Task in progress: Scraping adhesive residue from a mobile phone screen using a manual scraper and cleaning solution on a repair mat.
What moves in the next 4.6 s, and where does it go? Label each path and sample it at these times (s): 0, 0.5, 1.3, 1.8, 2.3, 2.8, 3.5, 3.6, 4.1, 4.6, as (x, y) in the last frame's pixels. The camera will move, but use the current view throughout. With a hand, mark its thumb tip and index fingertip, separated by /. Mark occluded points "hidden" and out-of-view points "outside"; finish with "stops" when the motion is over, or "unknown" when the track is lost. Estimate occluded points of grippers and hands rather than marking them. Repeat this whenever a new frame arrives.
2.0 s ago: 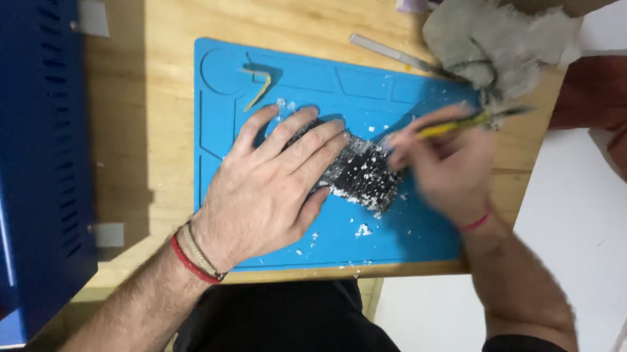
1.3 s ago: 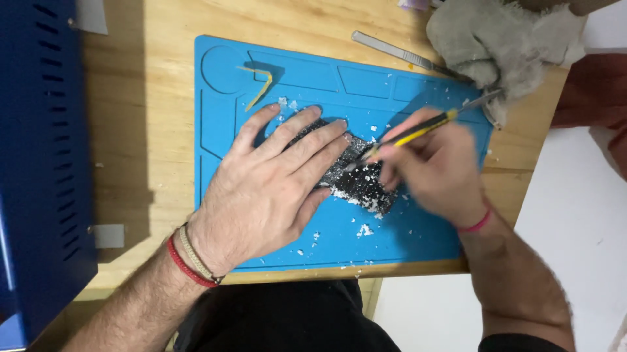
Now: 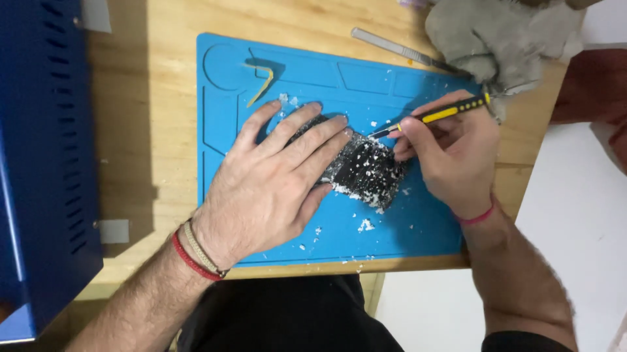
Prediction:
yellow and black scraper tool: (444, 112) (444, 114) (462, 114) (436, 118) (424, 134) (422, 134) (402, 149) (441, 113) (459, 112) (435, 126)
right hand: (403, 117)/(410, 121) (400, 118)/(408, 119) (410, 117)/(420, 118) (386, 128)/(398, 126) (374, 145)/(375, 151) (374, 145)/(374, 153) (354, 162)/(366, 159) (394, 120)/(406, 117) (409, 112)/(416, 113) (377, 135)/(392, 132)

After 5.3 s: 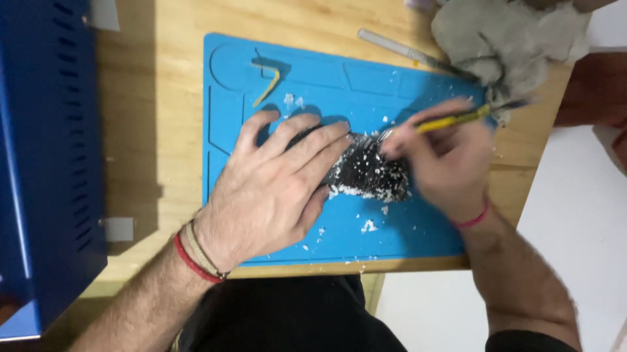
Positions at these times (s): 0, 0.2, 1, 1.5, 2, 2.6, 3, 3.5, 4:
yellow and black scraper tool: (452, 120) (428, 140) (451, 115) (443, 119) (450, 114) (397, 160) (446, 115) (432, 109) (405, 156)
left hand: (328, 189)/(348, 134) (327, 191)/(347, 136) (330, 187)/(351, 134) (326, 191)/(348, 136) (328, 189)/(349, 134) (326, 190)/(346, 136) (327, 191)/(348, 134) (321, 189)/(331, 136) (316, 189)/(330, 120)
right hand: (394, 125)/(405, 125) (378, 151)/(379, 159) (405, 117)/(414, 120) (397, 120)/(408, 123) (403, 116)/(418, 118) (345, 170)/(357, 168) (400, 117)/(412, 117) (384, 123)/(392, 121) (350, 168)/(361, 163)

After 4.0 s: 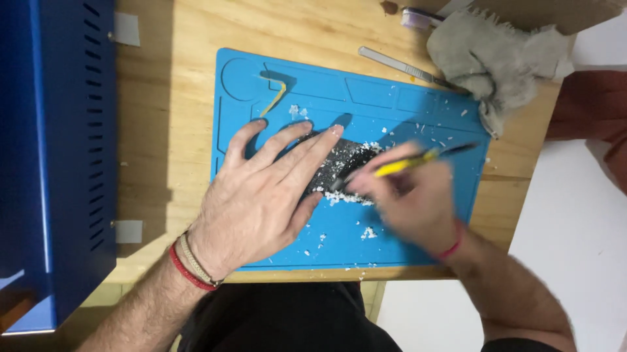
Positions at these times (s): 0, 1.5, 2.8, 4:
yellow and black scraper tool: (406, 164) (401, 160) (407, 152) (440, 138)
right hand: (353, 174)/(364, 170) (351, 173)/(355, 175) (355, 163)/(361, 164) (404, 134)/(386, 113)

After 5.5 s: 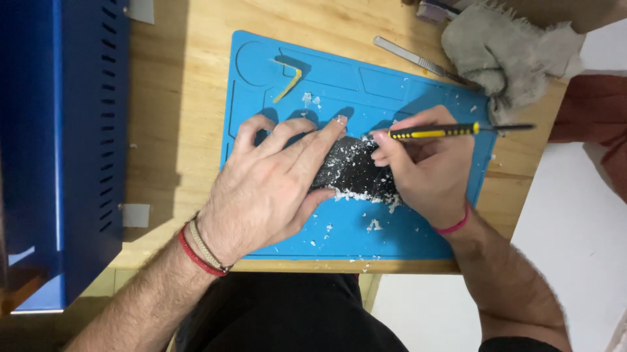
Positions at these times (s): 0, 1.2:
yellow and black scraper tool: (436, 132) (413, 140)
right hand: (375, 133)/(397, 131) (354, 157)/(371, 155)

